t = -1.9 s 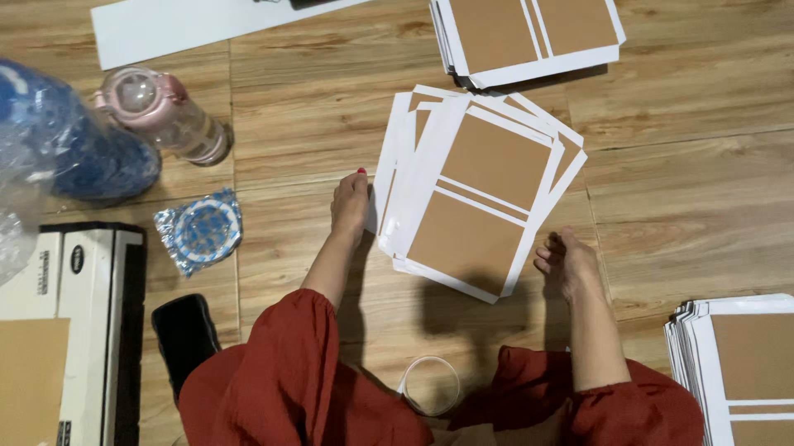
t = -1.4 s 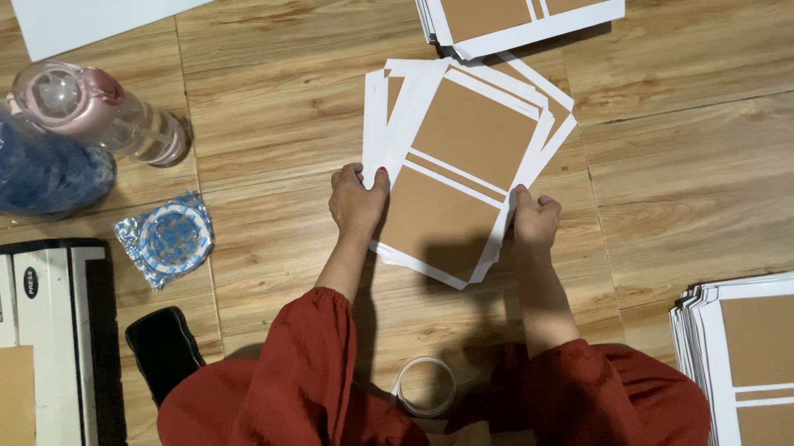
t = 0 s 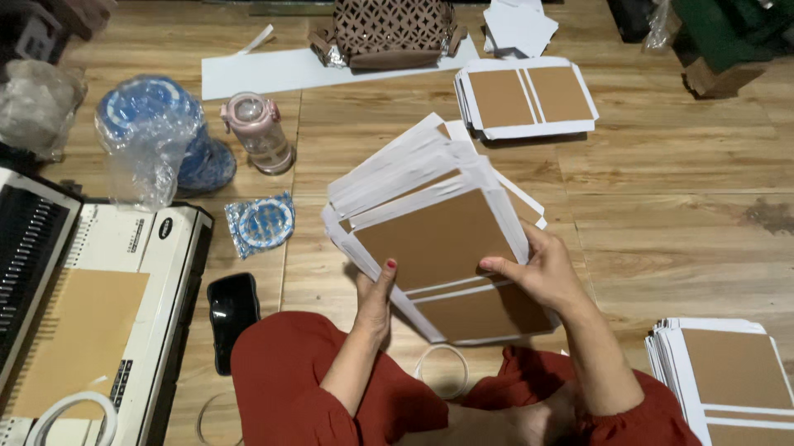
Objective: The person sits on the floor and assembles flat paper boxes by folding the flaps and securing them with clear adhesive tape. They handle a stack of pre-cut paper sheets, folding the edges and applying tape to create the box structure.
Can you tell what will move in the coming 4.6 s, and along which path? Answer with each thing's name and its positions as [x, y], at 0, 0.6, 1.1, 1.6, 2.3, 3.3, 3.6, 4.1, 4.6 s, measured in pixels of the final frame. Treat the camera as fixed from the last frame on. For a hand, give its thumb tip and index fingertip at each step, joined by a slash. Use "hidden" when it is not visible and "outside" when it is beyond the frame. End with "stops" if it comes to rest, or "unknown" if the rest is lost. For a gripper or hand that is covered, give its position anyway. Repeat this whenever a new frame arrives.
stack of white sheets with brown panels: [434, 242] [431, 289] [449, 300] [506, 249] [633, 233] [633, 233] [633, 233] [633, 233] [578, 234]
white sheet with brown panels: [511, 198] [511, 198] [511, 198] [511, 198] [484, 245] [488, 227] [667, 156] [613, 249] [550, 241]
left hand: [397, 248]/[382, 243] [383, 301]/[355, 220] [379, 315]/[365, 280] [424, 228]/[397, 197] [435, 271]/[413, 250] [474, 290]/[475, 277] [461, 299]/[467, 288] [555, 271]/[557, 267] [541, 247]/[518, 240]
right hand: [477, 264]/[490, 235] [466, 316]/[457, 255] [510, 319]/[531, 277] [581, 267]/[593, 260] [595, 280]/[605, 288] [519, 237]/[528, 236] [697, 217]/[727, 210] [690, 233]/[714, 239] [602, 236]/[622, 251]

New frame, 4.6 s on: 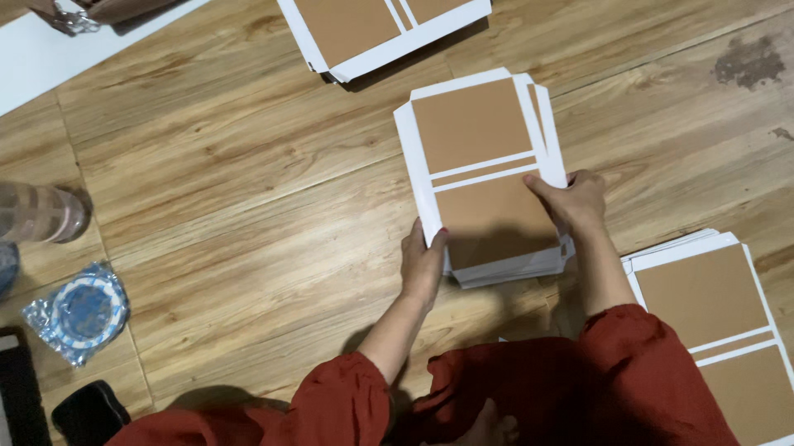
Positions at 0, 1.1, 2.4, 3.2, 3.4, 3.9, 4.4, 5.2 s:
stack of white sheets with brown panels: [496, 186] [699, 297] hidden hidden hidden hidden hidden hidden
white sheet with brown panels: [484, 171] [693, 260] stops
stack of white sheets with brown panels: [391, 22] [391, 22] outside [372, 10] outside outside outside [334, 248]
left hand: [446, 231]/[422, 218] [407, 263]/[403, 243] [352, 236]/[326, 187] [349, 273]/[320, 215] [349, 275]/[323, 214] [365, 277]/[316, 213] [363, 272]/[319, 213] [285, 313]/[253, 289]
right hand: [526, 181]/[558, 187] [715, 268]/[736, 250] outside/[406, 11] [403, 57]/[402, 67] [398, 34]/[405, 62] outside/[393, 17] [397, 47]/[404, 38] [405, 263]/[448, 221]

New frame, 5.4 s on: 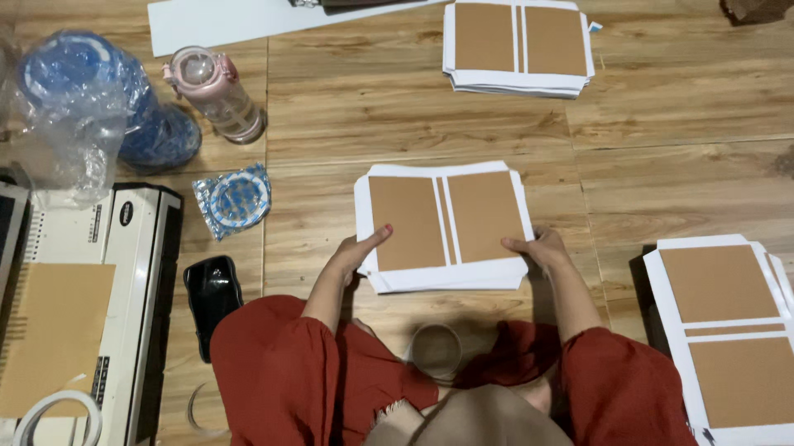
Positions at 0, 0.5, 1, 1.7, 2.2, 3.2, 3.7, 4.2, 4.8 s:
stack of white sheets with brown panels: [444, 223] [489, 221] [470, 230] [440, 188] [436, 204] [431, 197] stops
white sheet with brown panels: hidden hidden hidden hidden [437, 203] [436, 189] [432, 183] stops
thin roll of clear tape: [435, 351] [435, 351] [435, 351] [435, 351] [435, 351] [435, 351] [435, 351] [437, 345] [419, 289]
left hand: [397, 224]/[374, 232] [392, 264]/[390, 242] [398, 264]/[386, 240] [379, 209]/[358, 194] [376, 244]/[351, 222] [358, 216]/[351, 216] [354, 212]/[350, 213] [358, 230]/[349, 225] [412, 297]/[419, 283]
right hand: [501, 244]/[518, 235] [546, 236]/[567, 205] [527, 248]/[548, 231] [503, 205]/[526, 184] [508, 223]/[530, 212] [522, 197]/[530, 195] [509, 190]/[517, 189] [436, 330]/[443, 306] [424, 277]/[422, 263]

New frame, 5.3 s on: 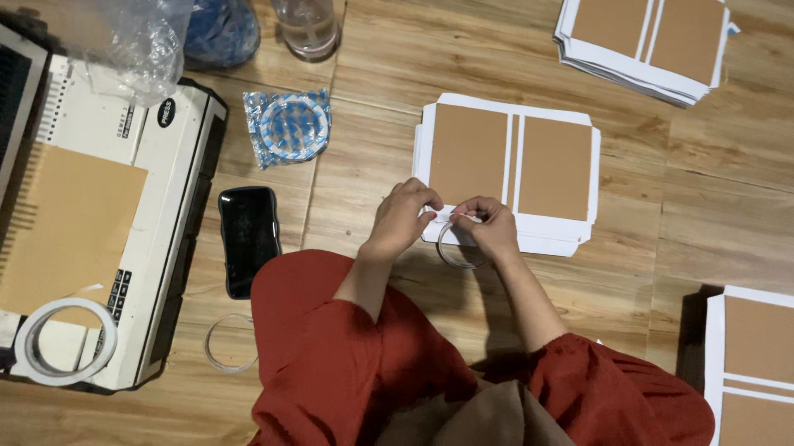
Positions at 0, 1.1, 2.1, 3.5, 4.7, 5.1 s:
thin roll of clear tape: [463, 243] [459, 250] [479, 250] [605, 259] [631, 275] [574, 271]
left hand: [433, 216]/[438, 210] [431, 209]/[436, 209] [434, 216]/[434, 210] [432, 215]/[434, 210] [548, 268]/[566, 239] [444, 217]/[420, 179]
right hand: [452, 217]/[455, 209] [451, 222]/[451, 216] [456, 224]/[469, 214] [580, 235]/[585, 232] [643, 215]/[646, 228] [573, 216]/[591, 216]

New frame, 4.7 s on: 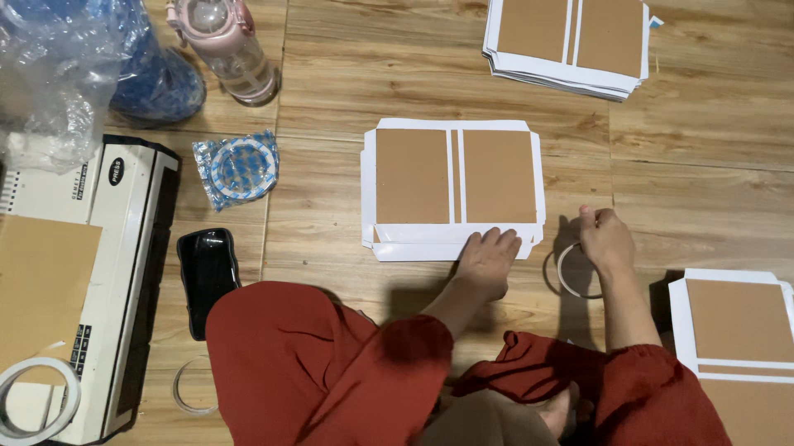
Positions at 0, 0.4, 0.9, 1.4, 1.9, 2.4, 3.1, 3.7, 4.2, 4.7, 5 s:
white sheet with brown panels: [455, 178] [451, 181] [465, 197] [459, 150] [451, 145] stops
thin roll of clear tape: [583, 269] [523, 271] [526, 279] [506, 256] [426, 269] [420, 266] [417, 265] [497, 266] [551, 269] stops
left hand: [504, 272]/[517, 242] [391, 235]/[365, 203] [400, 230]/[384, 216] [374, 210]/[364, 189] [397, 252]/[396, 256] [372, 239]/[379, 232] [378, 239]/[379, 232] stops
right hand: [587, 208]/[596, 221] [517, 218]/[538, 216] [542, 239]/[564, 229] [520, 200]/[521, 204] [411, 249]/[413, 249] [399, 242]/[401, 242] [396, 241]/[397, 242] [471, 249]/[476, 244] [522, 252]/[525, 247] [526, 249]/[530, 244] [528, 247]/[531, 245]

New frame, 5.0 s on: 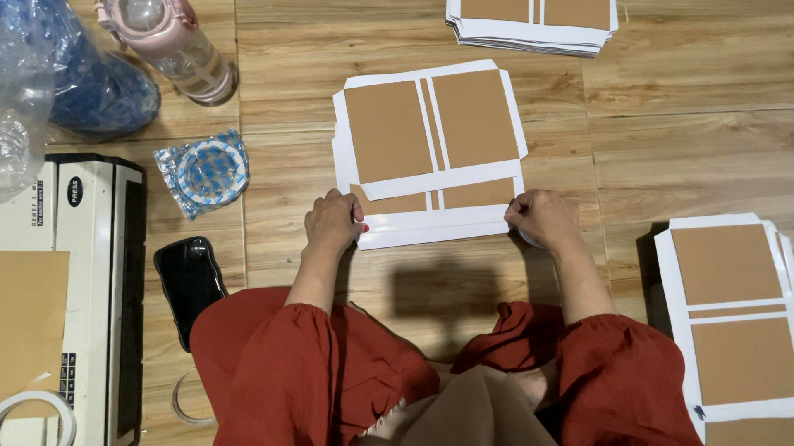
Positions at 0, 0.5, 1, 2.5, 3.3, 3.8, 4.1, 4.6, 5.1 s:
white sheet with brown panels: [434, 199] [434, 199] [434, 199] [424, 171] stops
thin roll of clear tape: [536, 232] [532, 236] [533, 234] [508, 208] [400, 252] [404, 247] [433, 242] [538, 223] [538, 223]
left hand: [361, 228]/[358, 222] [473, 235]/[490, 217] [481, 226]/[500, 209] [416, 202]/[415, 176] [349, 239]/[347, 234] [354, 236]/[347, 236] stops
right hand: [512, 216]/[514, 213] [511, 217]/[515, 212] [516, 215]/[518, 212] [522, 153]/[521, 157] [370, 233]/[373, 236] [370, 227]/[372, 231] [403, 228]/[412, 218] [512, 208]/[515, 204] [511, 205]/[516, 203]

